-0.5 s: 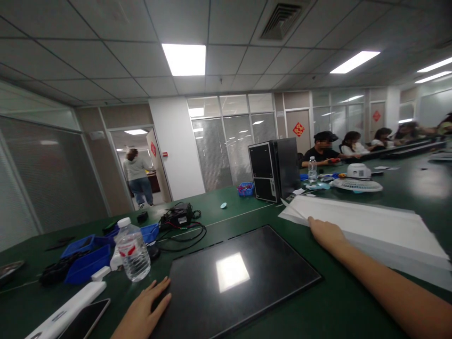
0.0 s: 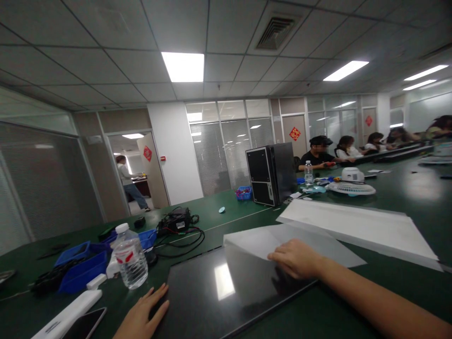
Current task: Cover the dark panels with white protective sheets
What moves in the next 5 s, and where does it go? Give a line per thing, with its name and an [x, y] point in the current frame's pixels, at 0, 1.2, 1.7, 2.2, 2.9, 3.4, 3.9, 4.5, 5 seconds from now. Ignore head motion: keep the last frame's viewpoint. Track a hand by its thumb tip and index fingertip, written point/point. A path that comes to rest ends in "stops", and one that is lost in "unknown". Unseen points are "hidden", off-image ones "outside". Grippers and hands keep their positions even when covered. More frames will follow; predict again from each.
translucent film sheet: [291, 249] [231, 281] [233, 281] [233, 281] [233, 281] hidden hidden hidden hidden
translucent film sheet: [353, 228] [353, 228] [353, 228] [342, 234] [257, 273] [237, 280] [231, 283] stops
translucent film sheet: hidden hidden hidden hidden [355, 226] [355, 226] [355, 226] [355, 226] [348, 233]
right hand: [280, 265]/[272, 262] [278, 261]/[275, 264] [311, 230]/[309, 219] [308, 229]/[306, 227] [281, 249]/[277, 245] [278, 260]/[276, 262] [275, 269]/[269, 268] [307, 237]/[313, 230] [305, 236]/[309, 232]

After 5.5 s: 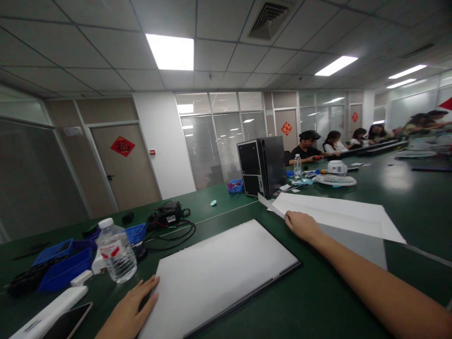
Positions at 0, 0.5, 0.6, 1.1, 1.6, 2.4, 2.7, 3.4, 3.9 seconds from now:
translucent film sheet: [323, 231] [251, 254] [246, 256] [225, 268] [219, 269] [214, 276] [214, 276] [214, 276] hidden
opaque white sheet: [338, 214] [338, 214] [338, 214] [338, 214] [338, 214] [328, 222] [267, 224] [243, 246] [216, 274]
right hand: [286, 218]/[288, 222] [261, 260]/[253, 252] [260, 257]/[250, 242] [266, 243]/[264, 242] [260, 253]/[251, 239] [297, 218]/[294, 220] [269, 235]/[267, 239] [281, 230]/[280, 228] [264, 241]/[262, 239]

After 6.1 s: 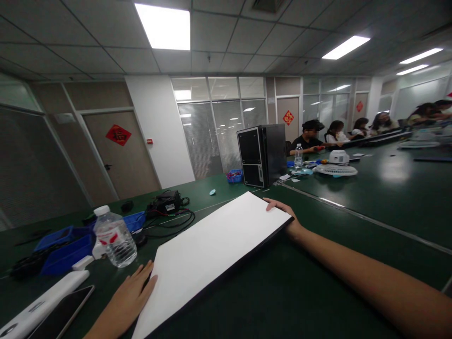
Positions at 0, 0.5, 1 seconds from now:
dark flat display panel: [214, 257] [213, 248] [209, 248]
opaque white sheet: [210, 251] [212, 240] [208, 241]
right hand: [269, 212]/[268, 211] [271, 209]/[269, 210] [267, 229]/[260, 220]

